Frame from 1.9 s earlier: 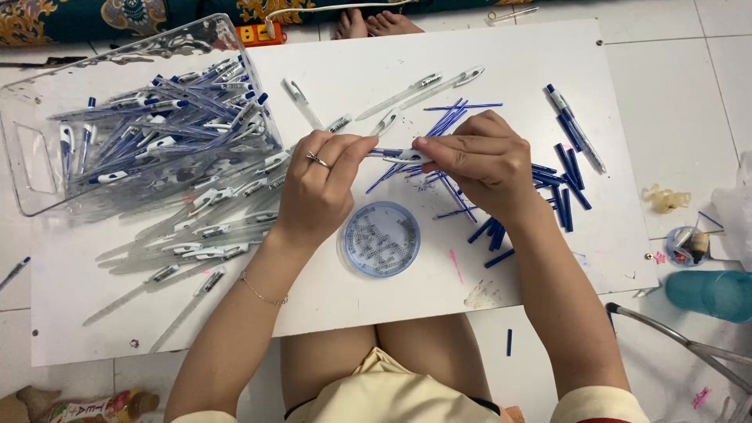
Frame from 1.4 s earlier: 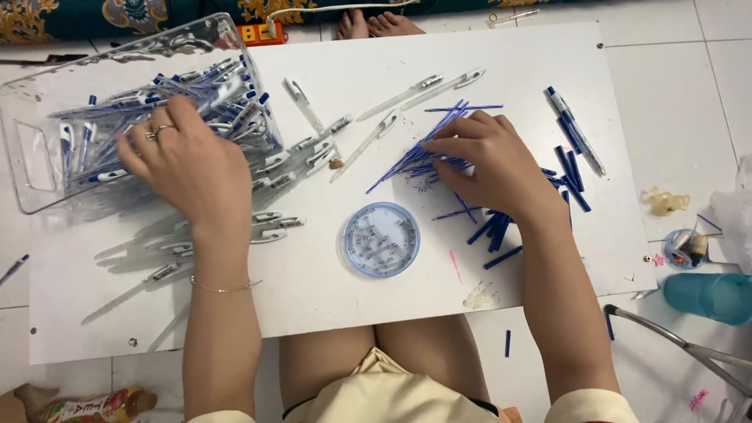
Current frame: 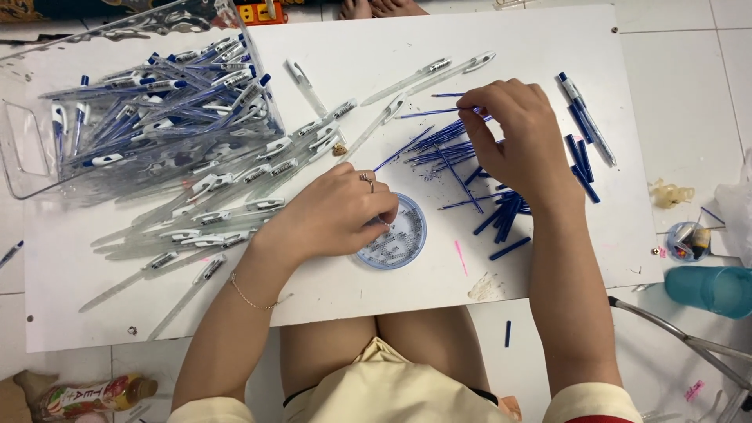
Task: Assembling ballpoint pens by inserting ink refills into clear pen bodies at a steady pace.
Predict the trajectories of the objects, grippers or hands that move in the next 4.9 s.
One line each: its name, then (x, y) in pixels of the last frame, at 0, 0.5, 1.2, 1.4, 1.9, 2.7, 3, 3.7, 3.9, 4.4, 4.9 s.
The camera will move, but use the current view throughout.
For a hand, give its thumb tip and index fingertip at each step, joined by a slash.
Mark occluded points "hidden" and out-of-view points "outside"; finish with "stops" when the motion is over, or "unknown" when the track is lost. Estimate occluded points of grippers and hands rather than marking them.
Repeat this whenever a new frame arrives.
thin blue ink refill: (441, 112) (446, 113) (424, 135) (422, 133) (424, 135) (454, 111) (471, 100) (471, 94) (471, 92) (449, 106) (363, 118)
small metal spring: (389, 226) (390, 182) (380, 151) (378, 145) (378, 147) (420, 114) (439, 101) (438, 99) (438, 99) hidden hidden
left hand: (380, 227)/(382, 222) (377, 182)/(398, 173) (365, 152)/(376, 145) (368, 149)/(374, 140) (365, 149)/(372, 142) (371, 144)/(366, 131) (356, 156)/(354, 140) (348, 139)/(365, 119) (349, 139)/(366, 118) (357, 139)/(371, 122) (340, 144)/(364, 110)
right hand: (467, 106)/(457, 104) (469, 112)/(469, 108) (449, 127)/(445, 129) (453, 124)/(450, 126) (455, 122)/(453, 126) (474, 104)/(459, 105) (484, 101)/(476, 95) (497, 86)/(486, 85) (499, 82)/(489, 81) (482, 88)/(473, 94) (512, 154)/(508, 138)

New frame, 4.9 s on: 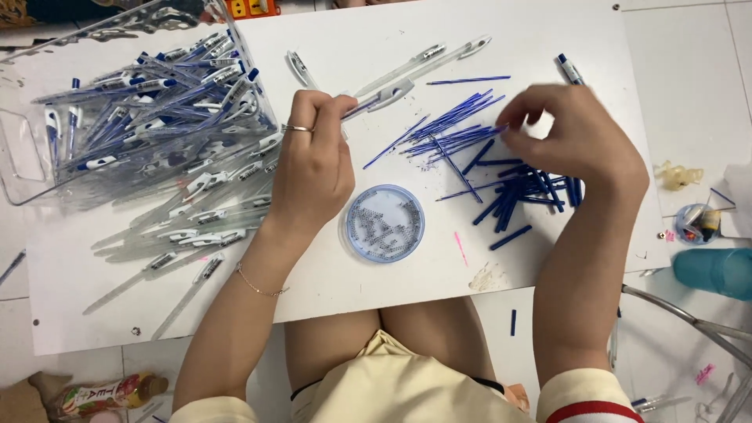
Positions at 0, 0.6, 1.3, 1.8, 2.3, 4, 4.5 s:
clear pen barrel with white clip: (358, 109) (362, 117) (369, 121) (379, 126) (385, 129) (194, 99) hidden
thin blue ink refill: (356, 109) (359, 117) (366, 120) (376, 126) (381, 128) hidden hidden
dark blue pen plunger: (499, 162) (497, 162) (452, 109) (440, 120) (445, 126) hidden hidden
left hand: (333, 138)/(356, 101) (333, 138)/(361, 108) (338, 136)/(365, 111) (367, 132)/(378, 112) (347, 128)/(388, 113) (236, 85)/(226, 96) (319, 133)/(322, 119)
right hand: (512, 142)/(507, 125) (508, 167)/(507, 158) (469, 114)/(469, 111) (455, 118)/(453, 118) (437, 134)/(447, 92) (448, 358)/(445, 373) (391, 149)/(382, 138)

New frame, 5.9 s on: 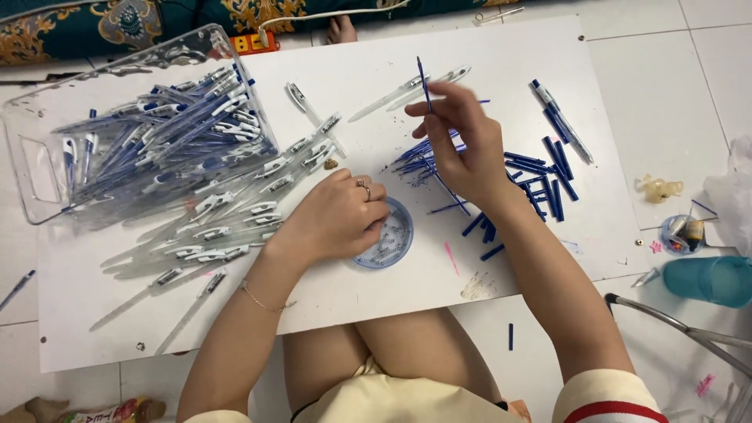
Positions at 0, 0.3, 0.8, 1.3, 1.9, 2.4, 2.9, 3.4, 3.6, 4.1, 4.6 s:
thin blue ink refill: (425, 92) (404, 141) (422, 172) (409, 174) (409, 173) (407, 140) (400, 146) (399, 152) (399, 153) (368, 125) hidden
small metal spring: hidden hidden (372, 196) (371, 182) (379, 178) (385, 141) (379, 147) (379, 156) (379, 157) hidden hidden
clear pen barrel with white clip: hidden hidden hidden hidden hidden hidden hidden (335, 166) (337, 166) (328, 150) (332, 156)
left hand: (379, 223)/(377, 218) (375, 221)/(378, 214) (356, 201)/(373, 200) (363, 187)/(374, 186) (369, 184)/(381, 178) (324, 164)/(318, 155) (315, 170)/(324, 155) (335, 170)/(350, 156) (336, 171)/(353, 158) (330, 155)/(342, 129) (336, 159)/(345, 129)
right hand: (430, 115)/(429, 88) (435, 137)/(412, 137) (452, 163)/(432, 164) (433, 166)/(414, 165) (423, 169)/(402, 166) (435, 142)/(403, 136) (427, 146)/(397, 143) (426, 148)/(395, 147) (428, 147)/(396, 147) (488, 122)/(497, 93) (476, 193)/(467, 179)

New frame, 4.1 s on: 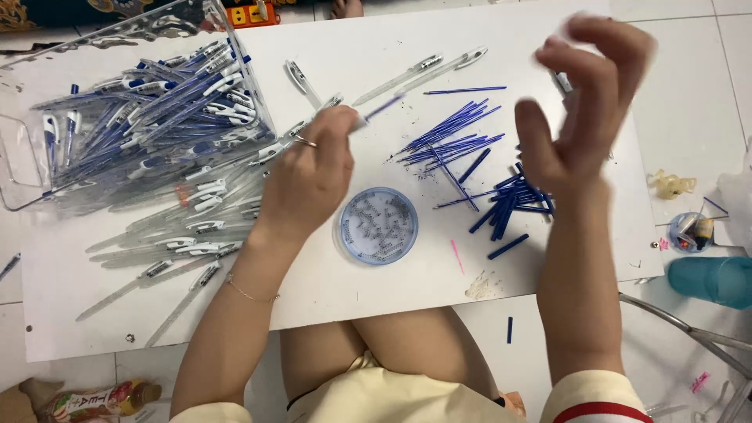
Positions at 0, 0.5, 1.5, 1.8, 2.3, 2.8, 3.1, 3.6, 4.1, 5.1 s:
clear pen barrel with white clip: (335, 136) (339, 143) (355, 151) (356, 152) (365, 157) (363, 158) (364, 159) (368, 159) (337, 128) (197, 101)
dark blue pen plunger: (475, 165) (483, 173) (415, 135) (417, 137) (413, 146) (407, 148) (410, 148) (415, 149) (383, 124) hidden
left hand: (336, 142)/(350, 114) (342, 146)/(353, 114) (370, 141)/(379, 136) (372, 141)/(381, 137) (383, 152)/(396, 146) (381, 152)/(396, 145) (388, 156)/(398, 152) (379, 152)/(392, 143) (351, 134)/(361, 118) (226, 89)/(230, 87)
right hand: (508, 109)/(521, 78) (489, 184)/(479, 170) (439, 133)/(425, 129) (446, 132)/(428, 130) (436, 142)/(413, 143) (428, 142)/(409, 143) (418, 154)/(400, 150) (431, 139)/(428, 140) (417, 147)/(413, 134) (431, 158)/(424, 137)

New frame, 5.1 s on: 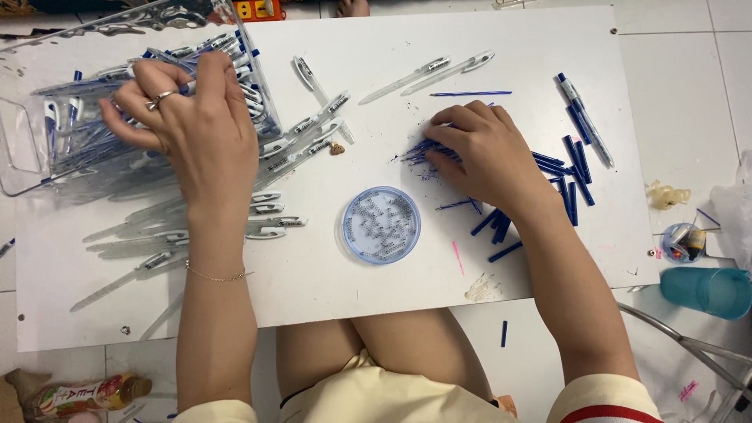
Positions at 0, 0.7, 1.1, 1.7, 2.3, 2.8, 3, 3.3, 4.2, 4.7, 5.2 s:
thin blue ink refill: hidden (450, 134) (452, 130) (449, 136) (450, 137) (449, 139) (445, 140) (433, 160) (429, 172) (444, 135) (444, 137)
small metal spring: hidden hidden hidden hidden hidden hidden (387, 202) (390, 178) (398, 177) (417, 138) (418, 138)
left hand: (224, 73)/(230, 71) (373, 190)/(373, 184) (370, 210)/(373, 203) (367, 213)/(370, 210) (374, 218)/(374, 214) (389, 221)/(384, 211) (390, 208)/(386, 196) (388, 173)/(378, 175) (392, 172)/(389, 175) (344, 147)/(335, 138) (321, 156)/(324, 142)
right hand: (433, 154)/(427, 132) (444, 138)/(435, 133) (447, 132)/(437, 130) (441, 138)/(433, 136) (442, 139)/(434, 138) (442, 140)/(435, 139) (436, 139)/(431, 140) (424, 154)/(420, 157) (408, 170)/(406, 170) (441, 133)/(435, 135) (443, 133)/(435, 138)

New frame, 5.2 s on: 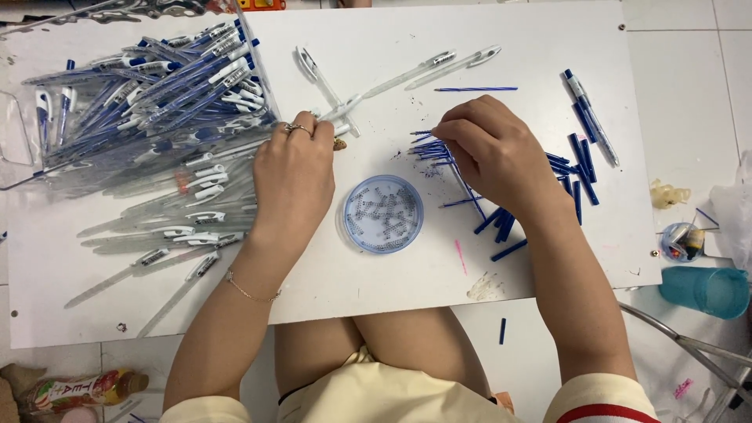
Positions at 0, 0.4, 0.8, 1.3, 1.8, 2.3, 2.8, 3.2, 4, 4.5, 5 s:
thin blue ink refill: (447, 132) (446, 131) (442, 137) (418, 149) (403, 114) (383, 69) (292, 84) (265, 67) (303, 76) hidden hidden
clear pen barrel with white clip: (320, 121) (327, 124) (372, 162) (376, 169) (369, 159) (349, 128) (326, 168) (323, 165) (329, 166) (346, 163) (389, 165)
dark blue pen plunger: hidden hidden hidden hidden hidden (551, 153) (542, 152) (540, 158) (550, 133) (596, 65) (470, 158)
left hand: (320, 149)/(322, 134) (338, 143)/(342, 128) (388, 151)/(400, 138) (407, 161)/(411, 142) (390, 153)/(415, 129) (354, 135)/(362, 114) (315, 144)/(331, 122) (302, 124)/(317, 136) (319, 135)/(338, 144) (344, 172)/(342, 137) (400, 164)/(399, 162)
right hand: (446, 128)/(438, 132) (451, 123)/(432, 128) (445, 129)/(423, 137) (424, 143)/(408, 156) (485, 133)/(478, 148) (565, 96)/(561, 97) (549, 160)/(545, 148) (547, 162)/(539, 158) (567, 145)/(549, 135) (578, 70)/(597, 62) (490, 169)/(503, 152)

